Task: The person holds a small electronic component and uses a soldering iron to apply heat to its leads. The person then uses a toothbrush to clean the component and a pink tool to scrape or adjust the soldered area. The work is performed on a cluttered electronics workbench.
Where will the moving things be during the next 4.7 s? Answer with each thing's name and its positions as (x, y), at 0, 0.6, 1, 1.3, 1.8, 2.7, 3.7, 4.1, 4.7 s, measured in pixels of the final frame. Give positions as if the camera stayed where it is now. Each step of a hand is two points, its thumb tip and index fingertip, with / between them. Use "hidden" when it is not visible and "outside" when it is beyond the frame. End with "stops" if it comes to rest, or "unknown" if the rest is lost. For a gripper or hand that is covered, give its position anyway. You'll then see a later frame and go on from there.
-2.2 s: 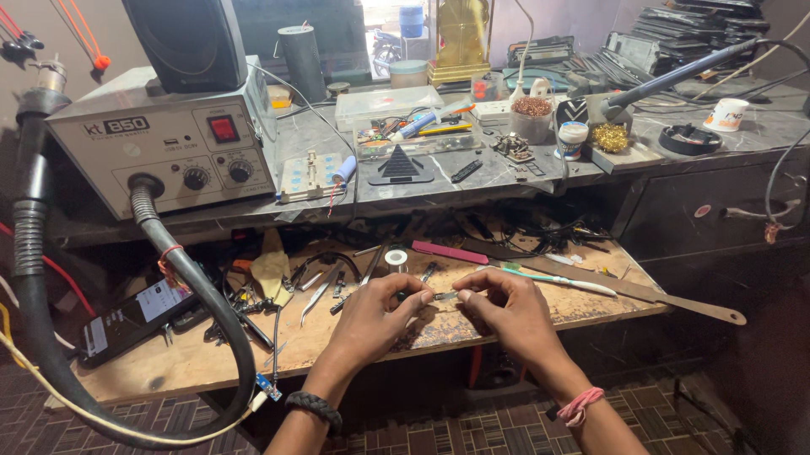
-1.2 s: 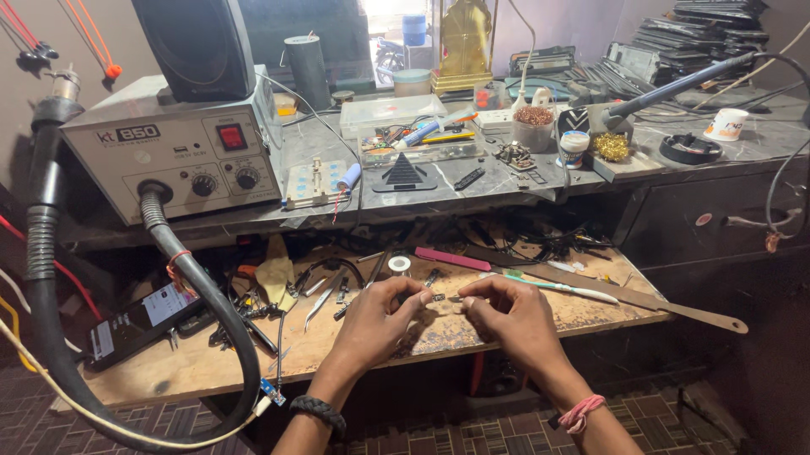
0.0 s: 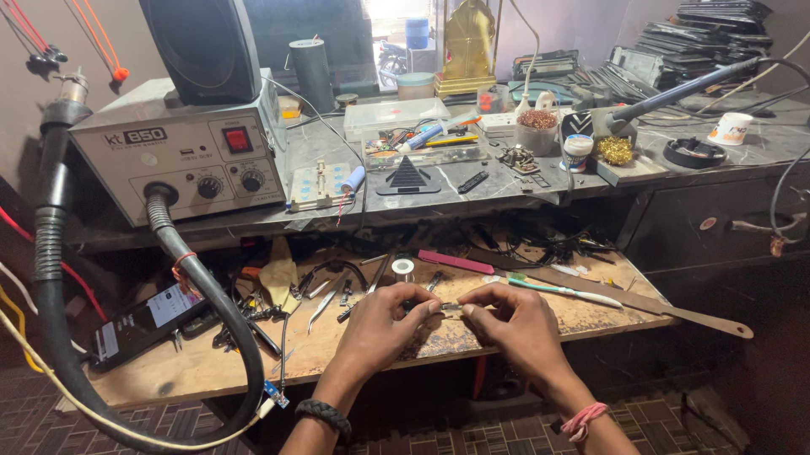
small metal scalpel blade: (456, 307) (459, 285) stops
blue-handled soldering iron: (677, 94) (677, 94) (677, 94) (677, 94) (677, 94) (677, 94) (677, 94) (671, 84) (688, 248)
right hand: (467, 310)/(463, 307) (474, 298)/(468, 285) (494, 294)/(485, 282) (524, 283)/(514, 273) (606, 219)/(627, 211) (671, 140)/(688, 146) (684, 130)/(748, 104) (652, 81)/(653, 86) (675, 228)/(680, 230)

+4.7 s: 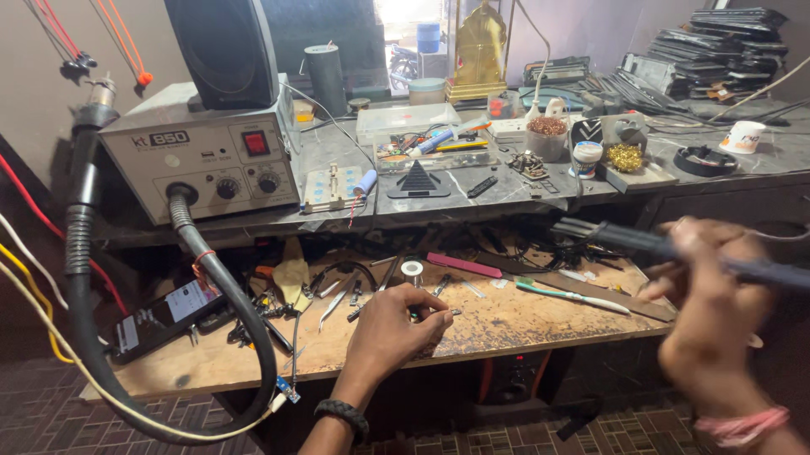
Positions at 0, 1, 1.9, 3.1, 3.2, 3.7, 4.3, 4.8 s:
blue-handled soldering iron: (702, 258) (565, 284) (558, 296) stops
right hand: (690, 237)/(695, 239) (495, 304)/(504, 299) (492, 314)/(493, 306) stops

